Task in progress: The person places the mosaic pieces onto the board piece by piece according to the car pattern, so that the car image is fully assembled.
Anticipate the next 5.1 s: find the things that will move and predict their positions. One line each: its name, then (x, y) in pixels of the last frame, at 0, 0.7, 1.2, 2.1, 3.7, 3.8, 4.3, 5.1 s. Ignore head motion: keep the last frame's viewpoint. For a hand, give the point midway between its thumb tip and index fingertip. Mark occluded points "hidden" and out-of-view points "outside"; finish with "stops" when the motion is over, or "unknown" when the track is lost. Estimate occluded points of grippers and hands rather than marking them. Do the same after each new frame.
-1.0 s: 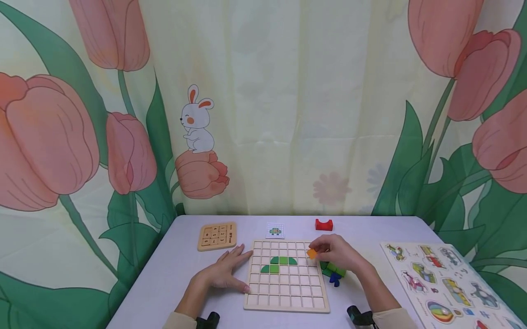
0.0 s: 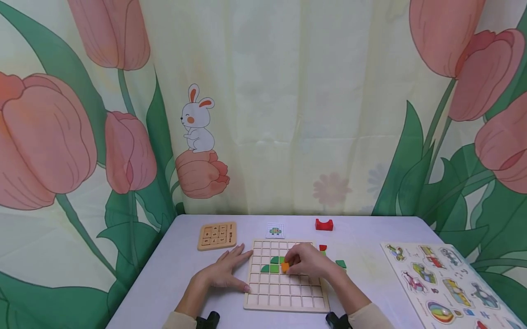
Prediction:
right hand: (287, 270) (285, 272) (287, 269) (313, 243) (323, 248) stops

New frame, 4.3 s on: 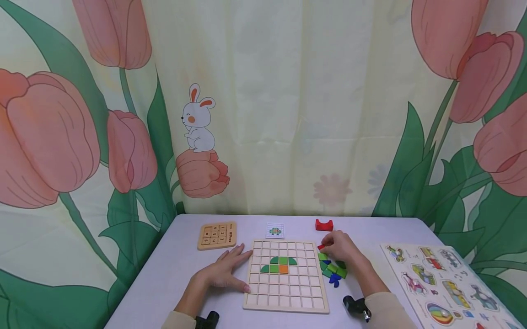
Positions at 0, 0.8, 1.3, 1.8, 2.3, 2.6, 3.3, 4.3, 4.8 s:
red quarter-circle tile: (321, 247) (321, 246) (314, 241) (304, 247) (299, 251) (297, 260) (293, 270) stops
right hand: (323, 249) (322, 249) (315, 244) (307, 246) (301, 251) (297, 260) (292, 269) (302, 251) (316, 248)

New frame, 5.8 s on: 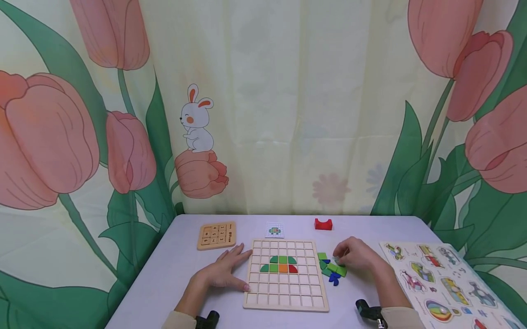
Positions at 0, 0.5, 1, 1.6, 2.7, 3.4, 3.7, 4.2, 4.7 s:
dark green quarter-circle tile: (338, 261) (340, 259) (340, 258) (327, 243) (305, 259) (303, 268) stops
right hand: (339, 261) (344, 261) (344, 260) (330, 243) (307, 257) (302, 267) (300, 268) (300, 271) (308, 251)

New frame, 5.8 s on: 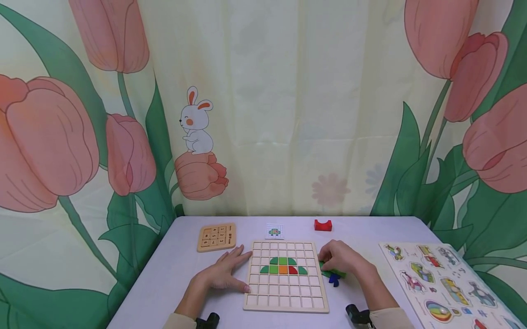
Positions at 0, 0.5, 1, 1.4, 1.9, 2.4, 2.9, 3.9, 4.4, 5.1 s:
dark green quarter-circle tile: (322, 266) (322, 265) (321, 259) (303, 256) (286, 263) (270, 274) (263, 277) stops
right hand: (322, 268) (323, 268) (322, 259) (305, 256) (288, 263) (270, 273) (262, 277) (262, 281) (271, 267) (310, 244)

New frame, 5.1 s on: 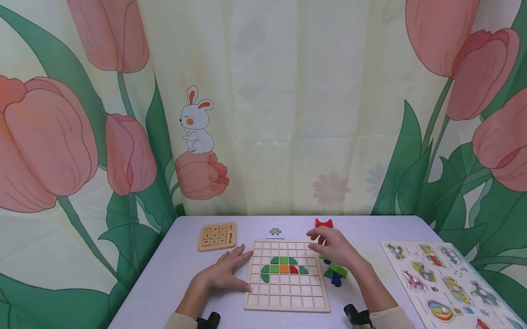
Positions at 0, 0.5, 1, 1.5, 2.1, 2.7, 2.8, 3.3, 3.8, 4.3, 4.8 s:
light green square tile: (322, 257) (322, 257) (323, 255) (322, 254) (297, 255) (279, 267) (277, 269) (274, 277) stops
right hand: (311, 244) (322, 253) (323, 257) (323, 255) (299, 252) (281, 265) (279, 267) (274, 277) (274, 280) (278, 272) (303, 254)

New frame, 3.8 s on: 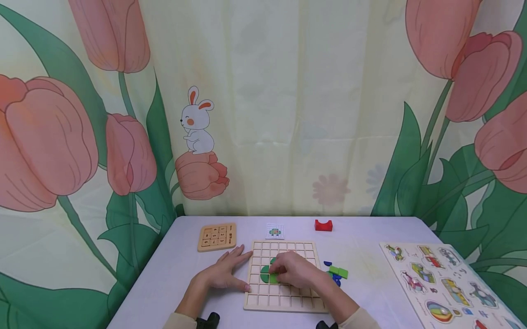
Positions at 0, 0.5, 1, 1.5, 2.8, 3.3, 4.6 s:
light green square tile: (333, 270) (333, 270) (333, 270) (333, 270) (332, 268) (326, 260) (288, 276)
right hand: (273, 281) (278, 273) (303, 254) (321, 259) (332, 271) (325, 261) (287, 274)

